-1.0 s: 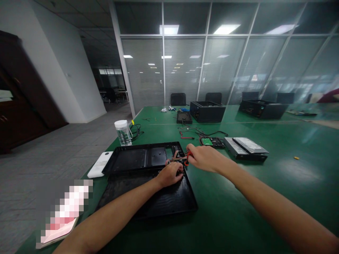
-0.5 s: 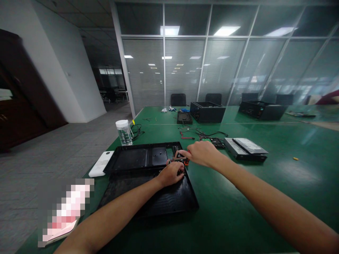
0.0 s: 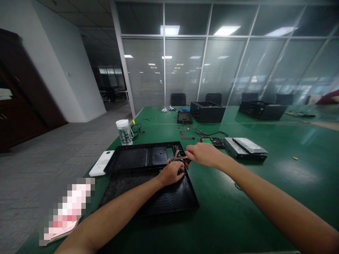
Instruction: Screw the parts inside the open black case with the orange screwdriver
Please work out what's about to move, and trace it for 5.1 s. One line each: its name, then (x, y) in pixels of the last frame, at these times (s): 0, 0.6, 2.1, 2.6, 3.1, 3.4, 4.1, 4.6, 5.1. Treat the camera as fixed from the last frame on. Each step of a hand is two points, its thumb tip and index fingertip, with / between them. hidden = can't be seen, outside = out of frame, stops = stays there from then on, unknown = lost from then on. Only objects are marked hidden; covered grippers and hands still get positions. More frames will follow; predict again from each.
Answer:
orange-handled screwdriver: (187, 159) (190, 154) hidden (203, 205) (211, 175) (214, 163) (215, 162) (199, 173) (209, 164)
black case panel with ribbon cables: (146, 157) (146, 157) (150, 158) (151, 157) (153, 199) (150, 200) (146, 192) stops
black case panel with gold strip: (149, 193) (149, 193) hidden (159, 189) (156, 167) (155, 157) stops
left hand: (183, 175)/(184, 170) (183, 175)/(184, 171) (160, 171)/(157, 166) (167, 175)/(165, 172) (170, 239)/(171, 236) (166, 236)/(168, 230) (172, 181)/(171, 180) (180, 170)/(180, 171) (183, 170)/(183, 171)

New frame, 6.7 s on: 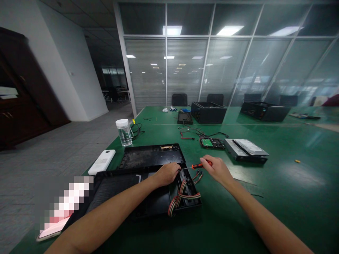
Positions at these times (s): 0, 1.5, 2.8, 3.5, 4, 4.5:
orange-handled screwdriver: (194, 167) (181, 162) (212, 147) (200, 231) (210, 208) (208, 187)
black case panel with ribbon cables: (141, 192) (141, 192) (141, 192) (143, 195) (152, 198) (151, 182)
black case panel with gold strip: (151, 156) (151, 156) (151, 156) (153, 156) (152, 155) (152, 197)
left hand: (178, 172)/(181, 172) (178, 172)/(179, 172) (177, 172)/(177, 172) (162, 161)/(160, 159) (160, 169)/(163, 165) (156, 237)/(157, 237)
right hand: (201, 160)/(203, 166) (178, 153)/(187, 154) (213, 155)/(209, 157) (208, 228)/(198, 218) (216, 208)/(209, 204) unknown

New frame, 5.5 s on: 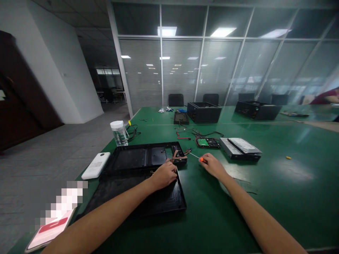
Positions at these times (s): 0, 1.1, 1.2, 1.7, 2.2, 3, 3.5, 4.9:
orange-handled screwdriver: (201, 159) (199, 162) (199, 162) (200, 161) (200, 158) (190, 163) (188, 164) (175, 163)
left hand: (177, 179)/(175, 179) (173, 175)/(175, 178) (172, 175)/(174, 179) (176, 173)/(176, 174) (175, 174)/(174, 177) (173, 175)/(174, 170) stops
right hand: (201, 162)/(201, 162) (199, 163)/(199, 165) (199, 163)/(199, 165) (199, 162)/(200, 165) (198, 162)/(200, 163) (201, 155)/(199, 157) (198, 157)/(196, 159) (172, 154)/(178, 153)

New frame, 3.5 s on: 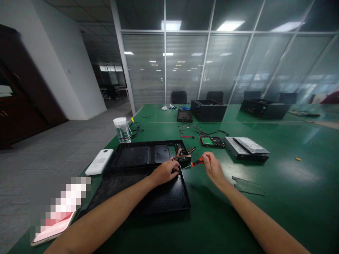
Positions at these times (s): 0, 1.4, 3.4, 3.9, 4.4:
orange-handled screwdriver: (194, 164) (180, 162) hidden (217, 158) (197, 167)
black case panel with ribbon cables: (149, 155) (149, 155) (151, 160) (149, 201) (145, 187)
left hand: (178, 175)/(180, 169) (177, 174)/(180, 168) (158, 190)/(154, 185) (148, 245)/(149, 236) (166, 181)/(165, 175)
right hand: (204, 156)/(202, 158) (177, 153)/(184, 152) unknown

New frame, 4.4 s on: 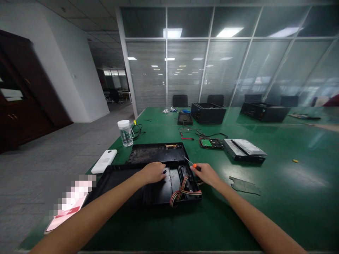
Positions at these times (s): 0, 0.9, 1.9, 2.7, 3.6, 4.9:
orange-handled screwdriver: (194, 166) (196, 162) (202, 159) (197, 162) (196, 161) (183, 154)
left hand: (166, 177)/(165, 172) (178, 164)/(181, 163) (182, 166)/(184, 166) (180, 167)/(183, 167) stops
right hand: (192, 168)/(195, 174) (193, 164)/(193, 168) (198, 162)/(198, 165) (206, 155)/(205, 158) (205, 156)/(204, 157) (178, 146)/(186, 144)

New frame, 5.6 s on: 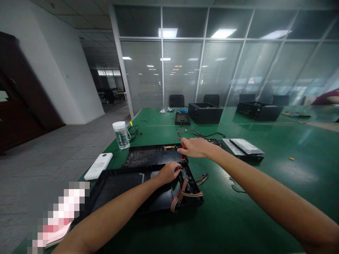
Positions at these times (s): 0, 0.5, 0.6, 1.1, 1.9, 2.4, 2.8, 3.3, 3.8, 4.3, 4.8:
orange-handled screwdriver: (183, 158) (208, 153) (214, 145) (215, 172) (228, 238) (212, 192) (204, 172) (204, 170) (204, 169) (205, 170) (207, 168)
black case panel with ribbon cables: (145, 189) (145, 189) (145, 189) (145, 189) (159, 209) (145, 158) stops
black case panel with gold strip: (156, 155) (156, 155) (156, 155) (156, 155) (156, 155) (147, 194) (139, 207) (141, 195) stops
left hand: (179, 171)/(181, 171) (180, 169)/(183, 170) (181, 167)/(183, 169) (165, 179)/(166, 177) (161, 167)/(162, 163) (151, 230)/(154, 227) (143, 239)/(149, 235) (174, 180)/(175, 178) (174, 180)/(171, 181) (174, 187)/(177, 188) (178, 177)/(177, 178)
right hand: (179, 149)/(185, 148) (216, 150)/(211, 154) (220, 152)/(216, 154) (205, 172)/(205, 179) (231, 232)/(224, 231) (187, 172)/(179, 167) (208, 169)/(200, 164) (206, 170)/(199, 166) (205, 171)/(199, 168) (205, 171)/(200, 169) (205, 168)/(201, 169)

